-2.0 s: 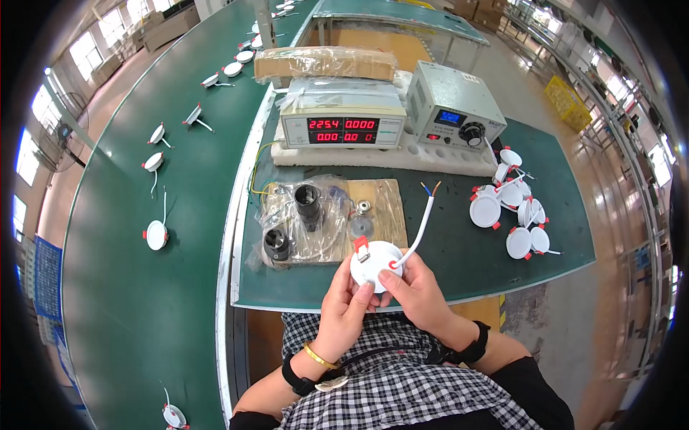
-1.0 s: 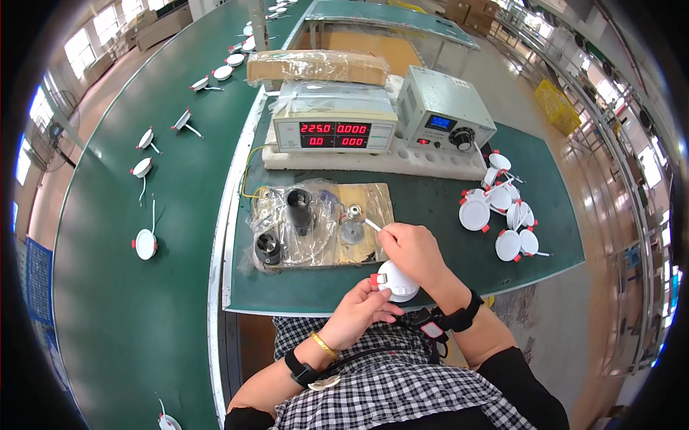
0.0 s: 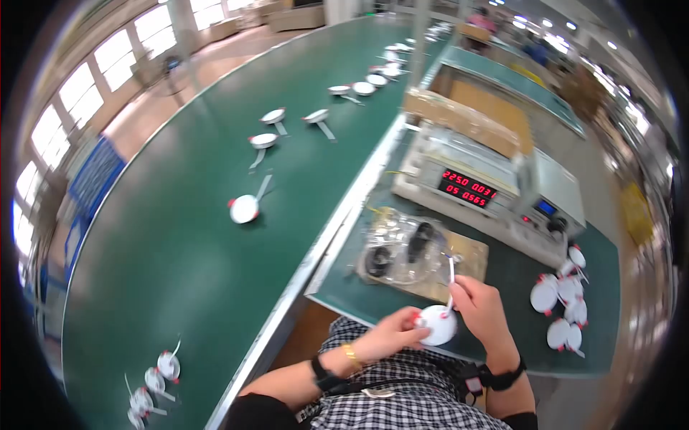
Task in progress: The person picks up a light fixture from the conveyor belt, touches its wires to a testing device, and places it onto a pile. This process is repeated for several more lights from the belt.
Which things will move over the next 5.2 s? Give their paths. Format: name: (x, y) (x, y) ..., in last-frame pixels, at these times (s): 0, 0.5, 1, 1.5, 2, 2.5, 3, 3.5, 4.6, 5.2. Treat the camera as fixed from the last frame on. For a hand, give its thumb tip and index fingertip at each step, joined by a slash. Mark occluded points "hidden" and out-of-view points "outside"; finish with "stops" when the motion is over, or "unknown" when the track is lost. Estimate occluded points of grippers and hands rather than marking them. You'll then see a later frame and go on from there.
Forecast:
white round downlight with red clips: (436, 325) (172, 349) stops
white round downlight with red clips: (244, 209) (244, 211) (364, 275) (452, 333) (459, 315) (464, 310) (456, 313) stops
left hand: (428, 328)/(429, 319) (251, 225)/(237, 208) (355, 282)/(370, 274) (469, 284)/(489, 260) (449, 273)/(447, 255) (461, 322)/(461, 313) (459, 321)/(465, 314) (455, 311)/(464, 317) (460, 320)/(462, 315) (460, 319)/(464, 314)
right hand: (454, 289)/(453, 284) (442, 302)/(439, 291) (437, 261)/(422, 250) (472, 292)/(462, 293) (490, 280)/(480, 275) (496, 273)/(490, 268) (471, 279)/(471, 281) stops

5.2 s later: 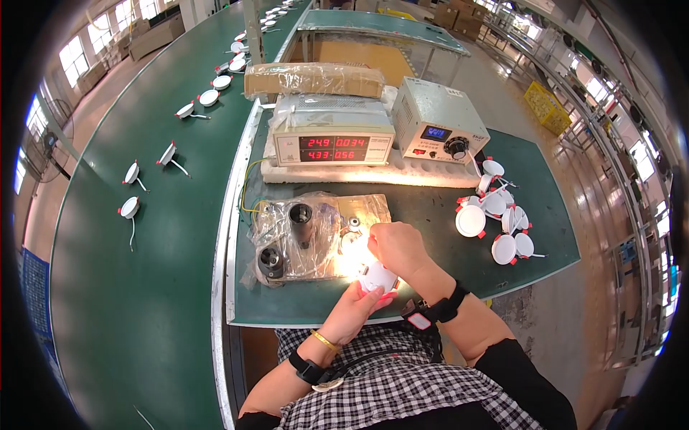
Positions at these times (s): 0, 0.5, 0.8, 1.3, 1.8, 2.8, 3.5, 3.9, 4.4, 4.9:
white round downlight with red clips: (378, 277) (378, 279) (376, 283) outside stops
white round downlight with red clips: (129, 207) (129, 207) (129, 207) (129, 207) (117, 227) (373, 297) (384, 287) (385, 278) stops
left hand: (381, 287)/(386, 278) (384, 290)/(388, 280) (371, 294)/(381, 284) (128, 330)/(127, 330) (107, 245)/(107, 248) (329, 259)/(323, 233) (385, 296)/(388, 287) (381, 284)/(391, 278) (381, 283)/(393, 280) (391, 292)/(393, 279)
right hand: (372, 241)/(379, 243) (374, 243)/(380, 244) (368, 248)/(370, 247) (356, 275)/(351, 269) (347, 275)/(342, 267) (390, 240)/(371, 247) (377, 242)/(383, 248) (372, 237)/(378, 241) stops

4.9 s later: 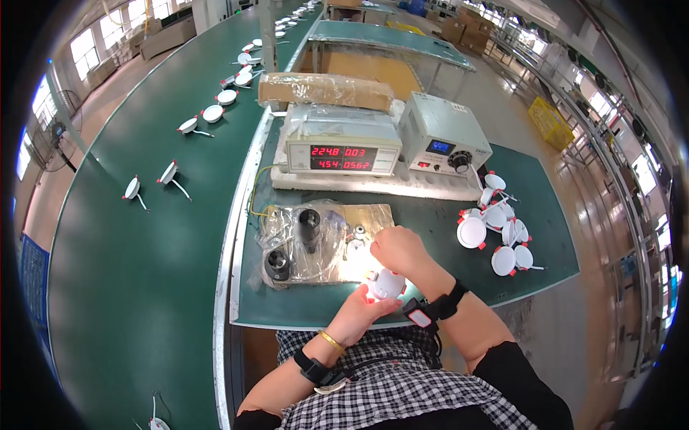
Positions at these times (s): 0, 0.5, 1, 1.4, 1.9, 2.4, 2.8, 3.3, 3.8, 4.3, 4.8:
white round downlight with red clips: (385, 284) (387, 284) (388, 284) (388, 284) (387, 283) (388, 284) (389, 284) (390, 286) (181, 375) (139, 415) (139, 415)
white round downlight with red clips: (168, 173) (168, 173) (168, 173) (168, 173) (168, 173) (168, 173) (168, 173) (168, 173) (168, 173) (154, 194) (216, 308)
left hand: (394, 297)/(396, 285) (391, 292)/(391, 289) (389, 292)/(395, 287) (391, 291)/(395, 286) (391, 294)/(397, 288) (386, 290)/(396, 288) (387, 290)/(396, 288) (374, 276)/(397, 283) (164, 375)/(163, 384) (183, 224)/(177, 225) (182, 254)/(182, 251)

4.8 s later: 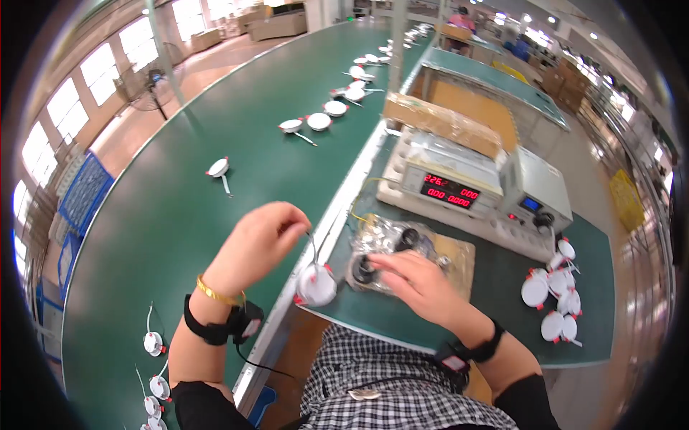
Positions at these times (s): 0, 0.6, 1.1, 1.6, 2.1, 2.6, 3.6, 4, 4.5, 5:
white round downlight with red clips: (317, 285) (465, 325) (461, 319) (450, 316) stops
left hand: (301, 228)/(300, 226) (419, 295)/(423, 282) (451, 327)/(454, 316) (449, 322)/(455, 317) (446, 316)/(454, 322) (450, 323)/(454, 321) stops
right hand: (386, 276)/(376, 257) (490, 282)/(475, 278) (485, 275)/(481, 276) (455, 277)/(459, 279) stops

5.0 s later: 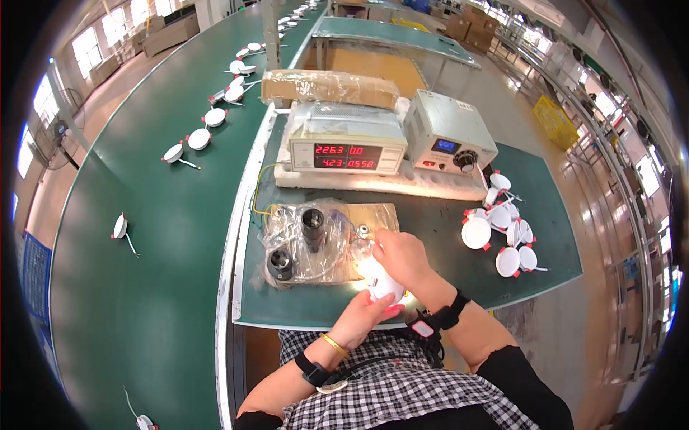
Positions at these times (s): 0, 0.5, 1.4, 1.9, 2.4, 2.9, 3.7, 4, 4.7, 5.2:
white round downlight with red clips: (386, 286) (384, 290) (144, 422) stops
white round downlight with red clips: (119, 227) (119, 227) (114, 238) (298, 325) (379, 322) (390, 302) (386, 290) stops
left hand: (391, 295)/(396, 293) (396, 305)/(398, 294) (136, 267)/(135, 266) (202, 279)/(210, 278) (335, 269)/(337, 252) (386, 307)/(384, 290) (385, 291)/(396, 288) (384, 291)/(397, 289) (396, 300)/(392, 289) (395, 296)/(395, 288)
right hand: (375, 245)/(381, 245) (376, 250)/(381, 246) (359, 281)/(353, 274) (267, 296)/(253, 285) (383, 269)/(371, 271) (398, 246)/(391, 240) (385, 250)/(390, 253) stops

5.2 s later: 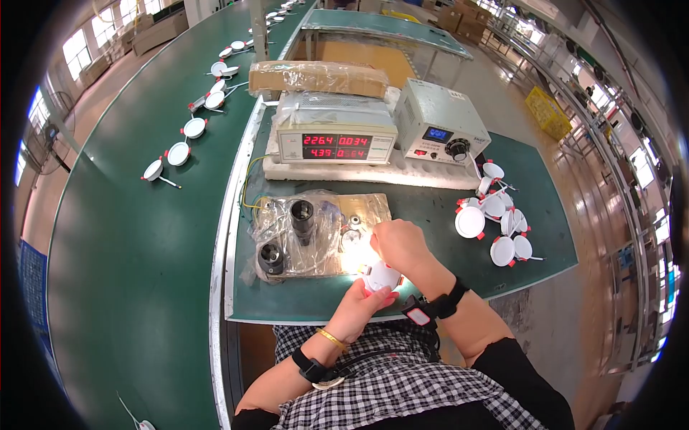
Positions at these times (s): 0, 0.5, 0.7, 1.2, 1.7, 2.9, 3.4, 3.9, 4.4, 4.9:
white round downlight with red clips: (382, 276) (382, 276) (382, 276) (381, 277) (381, 276) (150, 415) stops
white round downlight with red clips: (153, 170) (153, 170) (153, 170) (153, 170) (153, 170) (141, 194) (352, 350) (373, 337) (371, 322) (373, 283)
left hand: (388, 288)/(388, 279) (388, 287)/(388, 278) (388, 287)/(389, 278) (387, 286)/(389, 278) (390, 288)/(392, 280) (169, 212)/(169, 207) (270, 287)/(277, 276) (332, 267)/(340, 248) (335, 253)/(343, 253) (370, 303)/(368, 280)

